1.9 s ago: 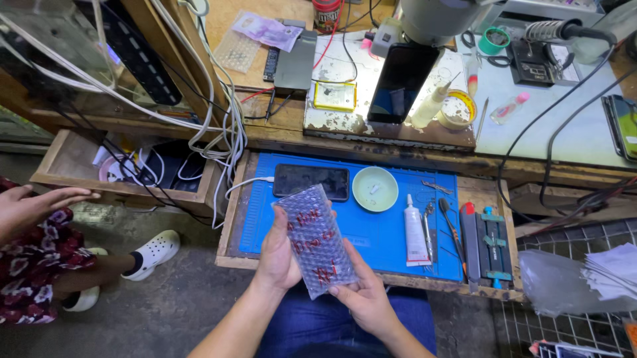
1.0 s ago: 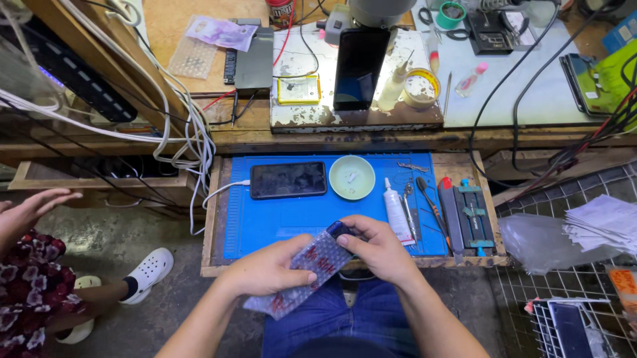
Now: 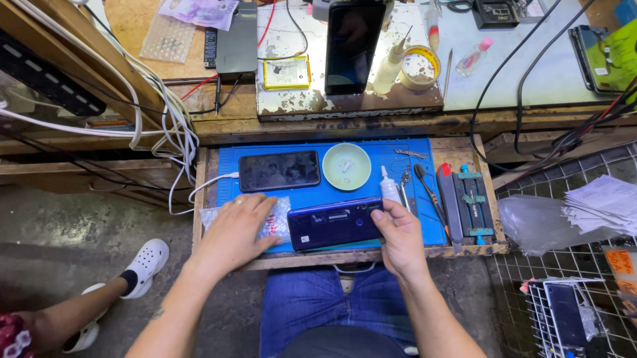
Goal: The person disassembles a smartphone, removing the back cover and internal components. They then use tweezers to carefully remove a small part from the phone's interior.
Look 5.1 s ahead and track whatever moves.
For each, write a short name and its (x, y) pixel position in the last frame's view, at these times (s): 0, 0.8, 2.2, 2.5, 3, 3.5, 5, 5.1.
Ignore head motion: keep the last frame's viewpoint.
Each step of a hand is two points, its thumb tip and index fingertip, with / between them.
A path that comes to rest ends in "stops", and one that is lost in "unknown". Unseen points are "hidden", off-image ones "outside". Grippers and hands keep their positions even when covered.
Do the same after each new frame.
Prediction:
bubble wrap sleeve with red writing: (261, 223) (234, 228) stops
blue smartphone body: (336, 225) (330, 230) (315, 222) (313, 224) (313, 226) (316, 215) (321, 232) (322, 231)
phone back cover with orange flex cable: (336, 225) (330, 230) (315, 223) (313, 225) (313, 226) (316, 230) hidden hidden
left hand: (276, 241)/(274, 196) (312, 258)/(315, 209) (302, 226)/(271, 200) (292, 231)/(268, 210) (293, 240)/(268, 216) (290, 240)/(276, 213) (311, 260)/(295, 240) (312, 261)/(302, 233)
right hand: (375, 212)/(371, 201) (360, 222)/(356, 208) (345, 233)/(346, 219) (345, 233)/(355, 219) (345, 235)/(356, 227) (354, 229)/(358, 214) (361, 246)/(359, 238) (361, 245)/(361, 238)

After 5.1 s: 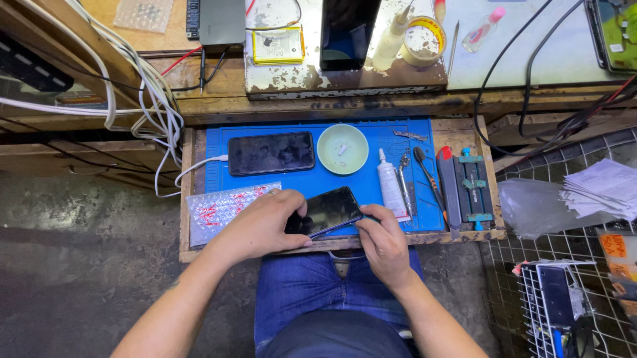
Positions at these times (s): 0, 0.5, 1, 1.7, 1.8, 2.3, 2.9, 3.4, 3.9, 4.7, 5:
phone back cover with orange flex cable: hidden hidden (335, 227) (323, 228) (323, 227) (326, 227) (320, 225) (328, 231) stops
left hand: (308, 245)/(298, 216) (309, 237)/(297, 201) (305, 236)/(292, 202) (297, 228)/(285, 203) (299, 228)/(285, 203) (296, 223)/(290, 205) (288, 216)/(281, 202) (297, 225)/(308, 203) (300, 218)/(293, 205) (301, 211)/(316, 203) (318, 209)/(324, 190)
right hand: (359, 228)/(359, 220) (361, 217)/(360, 195) (365, 220)/(361, 208) (366, 214)/(365, 205) (366, 215)/(365, 206) (372, 216)/(370, 208) (368, 215)/(368, 207) (362, 216)/(366, 189) (360, 208)/(363, 197) (354, 204)/(356, 185) (356, 203)/(361, 187)

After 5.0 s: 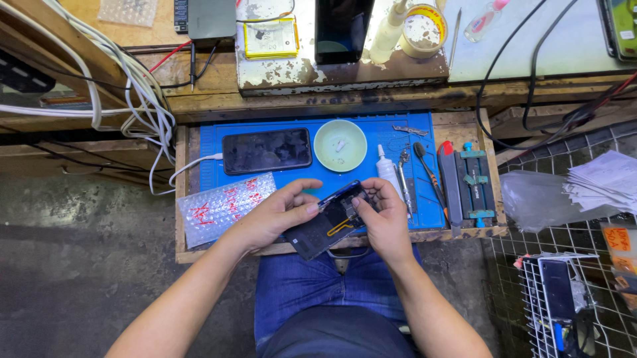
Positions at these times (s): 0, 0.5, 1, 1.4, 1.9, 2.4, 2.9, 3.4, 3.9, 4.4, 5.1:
blue smartphone body: (323, 202) (329, 200) (330, 201) (326, 201) (319, 202) (301, 184) (321, 212) (334, 212) stops
phone back cover with orange flex cable: (324, 228) (327, 227) (328, 227) (325, 227) (323, 229) (325, 256) (385, 220) (340, 205) (317, 208) (316, 215) (328, 220)
small black motherboard cover plate: (355, 206) (357, 209) (358, 210) (356, 215) (377, 217) (398, 220) (420, 222) (371, 205) (344, 205) (342, 211) (353, 213)
left hand: (316, 207)/(323, 187) (320, 207)/(316, 199) (321, 210)/(308, 203) (318, 205)/(302, 199) (316, 202)/(301, 198) (300, 191)/(284, 191) (326, 236)/(321, 193) (318, 240)/(294, 171) (297, 239)/(294, 184) (316, 234)/(311, 194) (339, 198)/(334, 195)
right hand: (355, 200)/(361, 184) (357, 201)/(360, 191) (357, 205)/(362, 195) (358, 215)/(363, 207) (359, 226)/(364, 220) (359, 259)/(362, 255) (431, 213)/(446, 195) (379, 195)/(391, 177) (354, 185)/(353, 175) (348, 189)/(348, 182) (360, 194)/(359, 188)

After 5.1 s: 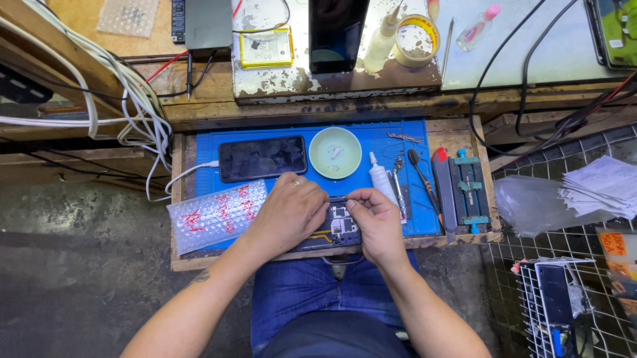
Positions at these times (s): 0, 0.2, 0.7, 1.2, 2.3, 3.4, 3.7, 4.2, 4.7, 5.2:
blue smartphone body: (314, 224) (314, 224) (314, 224) (314, 224) (314, 224) (314, 224) (314, 224) (314, 224) (314, 224) (318, 202)
phone back cover with orange flex cable: (318, 229) (323, 223) (327, 215) (321, 218) (314, 215) (289, 206) (286, 201) (261, 157) (268, 150) (250, 155)
small black motherboard cover plate: (343, 222) (352, 216) (352, 209) (346, 215) (330, 190) (333, 152) stops
left hand: (328, 207)/(322, 204) (336, 191)/(331, 191) (345, 205)/(343, 177) (329, 243)/(334, 188) (298, 205)/(308, 183) (270, 195)/(275, 177) (269, 191)/(272, 172) (244, 157)/(260, 141) (265, 157)/(268, 139) (300, 241)/(306, 208)
right hand: (350, 202)/(349, 196) (360, 195)/(360, 189) (366, 190)/(362, 182) (360, 194)/(355, 188) (345, 196)/(343, 182) (341, 158)/(344, 142) (341, 180)/(341, 166) (363, 208)/(363, 197) (364, 213)/(365, 202) (354, 237)/(354, 212)

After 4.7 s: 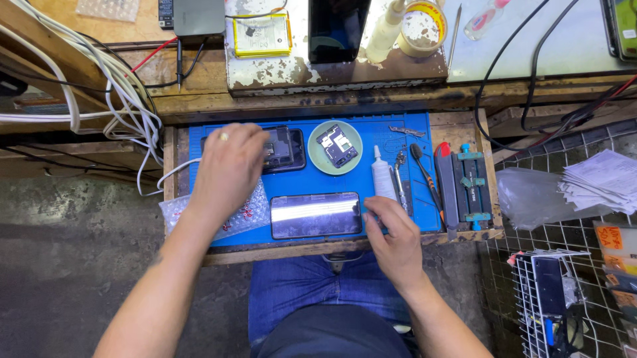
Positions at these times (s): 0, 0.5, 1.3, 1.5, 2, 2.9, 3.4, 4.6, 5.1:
blue smartphone body: (316, 215) (321, 216) (321, 203) (320, 208) (322, 204) (323, 208) (315, 213) (303, 219) (303, 216)
phone back cover with orange flex cable: (265, 148) (245, 152) stops
left hand: (263, 156)/(265, 137) (300, 244)/(306, 210) (295, 214)/(295, 205) (298, 226)/(297, 211) (305, 235)/(302, 197) (300, 236)/(305, 201) (295, 232)/(272, 187) (290, 233)/(268, 215) (290, 228)/(269, 216)
right hand: (367, 215)/(368, 203) (356, 239)/(356, 213) (361, 205)/(361, 192) (362, 214)/(361, 199) (364, 224)/(363, 206) (361, 214)/(364, 191) (355, 223)/(355, 217) (326, 231)/(319, 217) (329, 220)/(322, 210)

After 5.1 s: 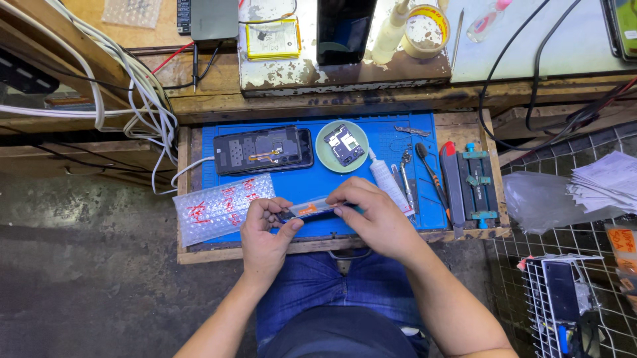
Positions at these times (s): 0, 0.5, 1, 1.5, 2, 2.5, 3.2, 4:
blue smartphone body: (314, 209) (318, 201) (318, 201) (319, 189) (321, 192) (326, 205) (323, 205) (309, 233)
left hand: (301, 220)/(280, 209) (292, 211)/(283, 208) (294, 202)/(283, 207) (278, 194)/(285, 209) (276, 197)/(284, 206) (296, 225)/(287, 204) (294, 221)/(292, 203) (298, 278)/(275, 244)
right hand: (338, 211)/(332, 202) (340, 191)/(335, 180) (342, 188)/(341, 180) (362, 176)/(360, 166) (362, 186)/(363, 172) (372, 214)/(368, 198) (369, 227)/(360, 212) (421, 189)/(422, 181)

